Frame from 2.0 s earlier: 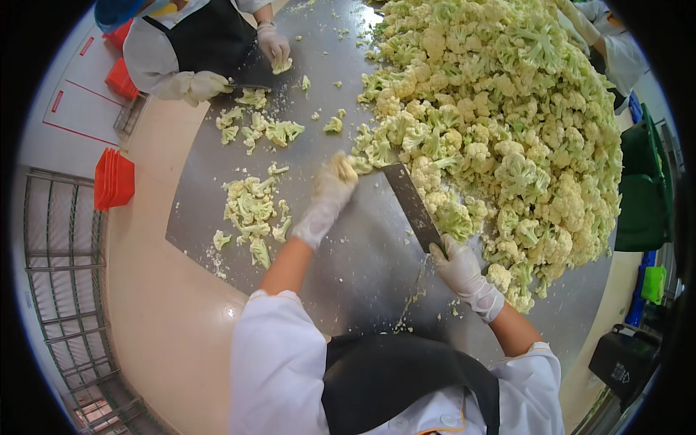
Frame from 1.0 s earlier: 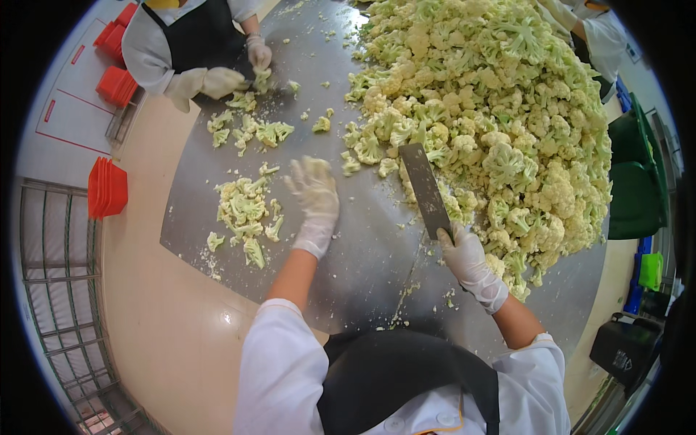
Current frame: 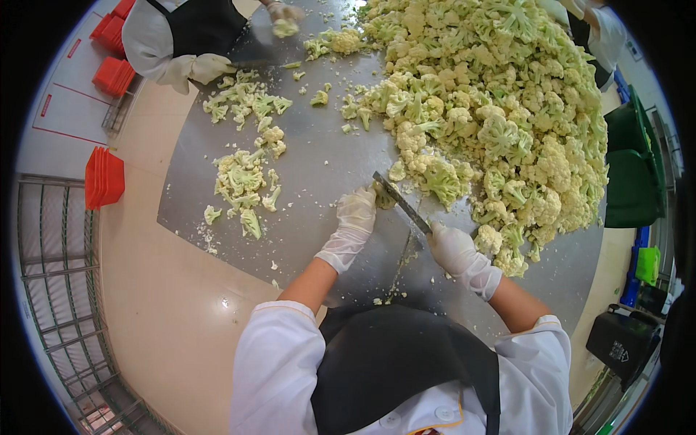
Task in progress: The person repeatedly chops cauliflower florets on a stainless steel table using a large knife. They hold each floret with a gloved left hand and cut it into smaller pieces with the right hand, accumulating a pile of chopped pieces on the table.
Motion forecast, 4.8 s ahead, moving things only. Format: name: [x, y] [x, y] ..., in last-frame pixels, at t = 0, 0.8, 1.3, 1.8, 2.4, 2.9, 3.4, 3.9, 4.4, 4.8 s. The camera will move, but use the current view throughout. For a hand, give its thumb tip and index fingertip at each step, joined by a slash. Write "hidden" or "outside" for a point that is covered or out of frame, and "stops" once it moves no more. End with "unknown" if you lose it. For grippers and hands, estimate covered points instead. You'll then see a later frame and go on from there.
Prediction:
large cleaver knife: [407, 207] [398, 205] [471, 195] [482, 199] [400, 230] [396, 232] [393, 232] [360, 213] [381, 227] [391, 222]
large green cauliflower floret: [442, 179] [442, 179] [442, 179] [431, 184] [377, 211] [364, 221] [362, 220] [341, 218] [349, 219] [357, 212]
left hand: [373, 199]/[368, 195] [373, 201]/[371, 194] [354, 160]/[354, 138] [422, 194]/[411, 178] [367, 220]/[361, 210] [361, 223]/[351, 216] [365, 229]/[358, 223] [360, 228]/[350, 228] [352, 225]/[339, 208] [377, 228]/[362, 201]
right hand: [433, 236]/[438, 236] [415, 230]/[422, 229] [475, 230]/[480, 226] [480, 239]/[482, 239] [426, 260]/[432, 259] [423, 262]/[433, 260] [412, 260]/[421, 258] [381, 236]/[389, 236] [408, 257]/[415, 255] [412, 253]/[419, 250]

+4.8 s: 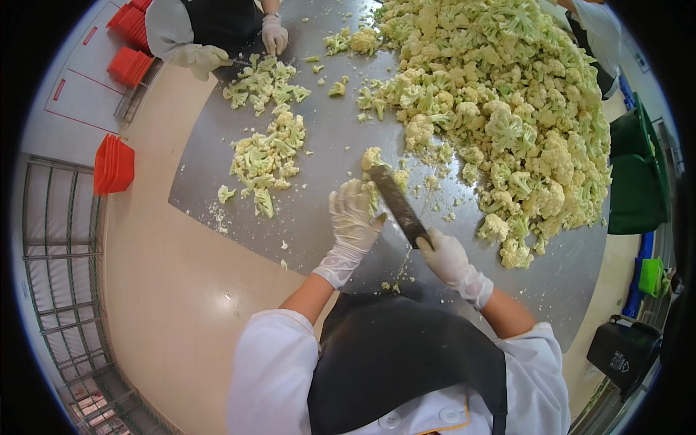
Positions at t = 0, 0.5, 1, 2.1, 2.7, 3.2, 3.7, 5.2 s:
large cleaver knife: [401, 209] [429, 193] [398, 181] [441, 192] [408, 206] [408, 206] [396, 198] [447, 179]
long-stemmed cauliflower piece: [372, 159] [375, 159] [374, 156] [363, 125] stops
medium cauliflower floret: [419, 130] [419, 130] [419, 130] [393, 173] [384, 192] [373, 194] [376, 192] [379, 187]
left hand: [387, 215]/[374, 187] [352, 169]/[348, 154] [369, 167]/[364, 161] [386, 171]/[389, 174] [380, 207]/[374, 193] [370, 198]/[366, 189] [370, 197]/[367, 190] [419, 210]/[420, 181]
right hand: [421, 239]/[428, 237] [442, 226]/[449, 227] [429, 205]/[431, 203] [454, 227]/[461, 229] [432, 239]/[442, 239] [437, 235]/[446, 235] [424, 226]/[431, 225] [457, 213]/[463, 215]

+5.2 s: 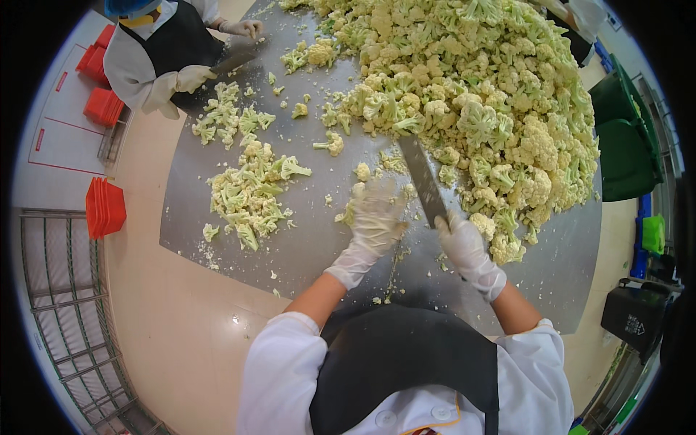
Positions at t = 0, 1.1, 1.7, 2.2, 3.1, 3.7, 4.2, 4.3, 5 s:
large cleaver knife: [424, 185] [441, 197] [365, 229] [365, 230] [368, 199] [415, 183] [391, 208] [381, 220] [375, 216]
pale branching cauliflower floret: hidden [347, 196] [348, 220] [350, 219] [361, 217] hidden hidden hidden hidden
green-stemmed cauliflower floret: hidden [370, 177] [370, 177] [370, 177] [370, 177] [370, 177] [359, 214] stops
left hand: [401, 220]/[398, 191] [336, 197]/[331, 189] [339, 226]/[338, 223] [339, 226]/[338, 223] [360, 221]/[351, 210] [329, 183]/[319, 163] [366, 223]/[354, 213] [365, 228]/[354, 220] [364, 226]/[357, 221]
right hand: [440, 219]/[446, 219] [453, 235]/[460, 235] [397, 256]/[405, 255] [397, 255]/[404, 252] [403, 230]/[410, 228] [432, 214]/[442, 213] [417, 238]/[428, 237] [410, 246]/[420, 245] [399, 240]/[409, 237]

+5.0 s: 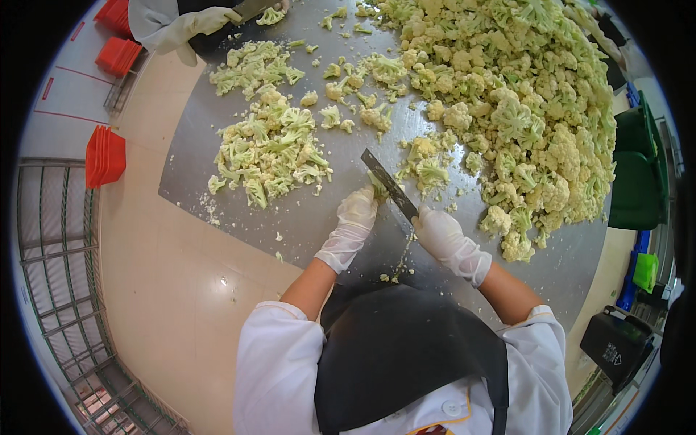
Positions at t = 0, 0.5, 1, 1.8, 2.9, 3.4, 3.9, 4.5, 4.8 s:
large cleaver knife: [394, 190] [457, 166] [426, 196] [397, 196] [458, 175] [434, 189] [424, 166] [433, 141] [438, 145]
green-stemmed cauliflower floret: [431, 174] [431, 174] [381, 190] [378, 188] hidden hidden hidden hidden hidden
small yellow cauliflower floret: [423, 147] [423, 147] [423, 147] [423, 147] [423, 147] [423, 147] [402, 146] [417, 144] hidden
left hand: [379, 199]/[372, 193] [398, 173]/[395, 156] [383, 195]/[382, 188] [377, 197]/[375, 189] [362, 149]/[363, 129] [393, 188]/[388, 181] [382, 155]/[383, 145] [393, 159]/[397, 139] [372, 134]/[370, 109]
right hand: [415, 219]/[424, 218] [459, 212]/[462, 208] [446, 233]/[456, 236] [423, 228]/[431, 229] [464, 207]/[468, 209] [447, 222]/[453, 225] [449, 199]/[454, 198] [449, 174]/[456, 176] [449, 174]/[457, 179]

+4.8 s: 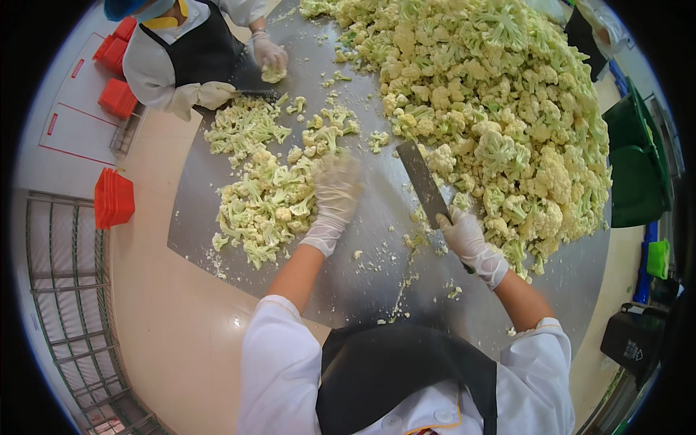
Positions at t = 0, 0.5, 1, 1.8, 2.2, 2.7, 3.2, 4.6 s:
large cleaver knife: [425, 188] [452, 197] [452, 218] [405, 215] [382, 214] [381, 210] [394, 191] [405, 198]
small greenish cauliflower floret: hidden hidden [379, 211] [365, 202] [366, 197] [368, 197] [369, 191] hidden
short-stemmed cauliflower floret: hidden hidden [384, 161] [384, 161] [384, 161] [384, 161] [384, 161] [385, 187]
left hand: [362, 183]/[357, 158] [385, 122]/[368, 101] [381, 219]/[376, 185] [360, 212]/[356, 200] [364, 210]/[359, 201] [368, 212]/[361, 200] [393, 225]/[385, 206] [389, 196]/[386, 179]
right hand: [438, 216]/[447, 220] [459, 229]/[464, 236] [458, 250]/[459, 257] [432, 241]/[441, 240] [417, 237]/[418, 235] [420, 232]/[419, 227] [419, 221]/[426, 218] [425, 220]/[432, 222]

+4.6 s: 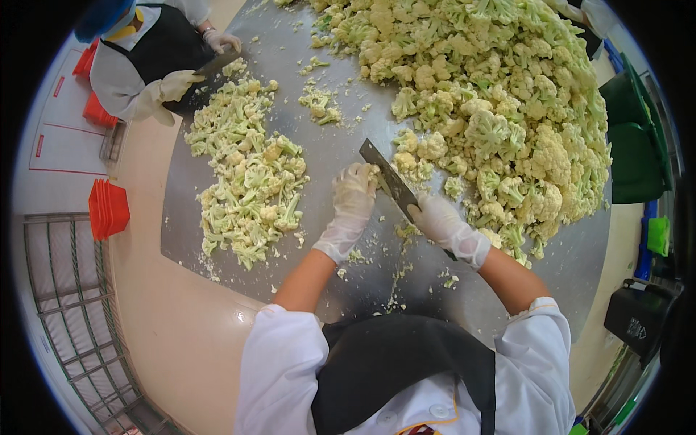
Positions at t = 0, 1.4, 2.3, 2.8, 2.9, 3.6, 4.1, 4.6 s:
large cleaver knife: [394, 185] [398, 197] [483, 175] [433, 195] [409, 199] [395, 186] [379, 199] [448, 168]
small round cauliflower floret: [405, 163] [369, 189] hidden hidden hidden hidden hidden hidden
round cream cauliflower floret: [433, 147] [433, 147] [433, 147] [368, 184] [366, 189] [368, 184] [361, 194] hidden
left hand: [377, 183]/[373, 166] [363, 198]/[359, 190] [389, 150]/[368, 123] [371, 196]/[364, 174] [367, 202]/[362, 184] [369, 199]/[360, 183] [364, 205]/[356, 197] [376, 177]/[374, 149]
right hand: [417, 206]/[424, 208] [423, 226]/[434, 226] [481, 210]/[481, 209] [446, 231]/[454, 234] [433, 232]/[442, 234] [415, 216]/[425, 215] [405, 223]/[415, 222] [460, 205]/[466, 208]

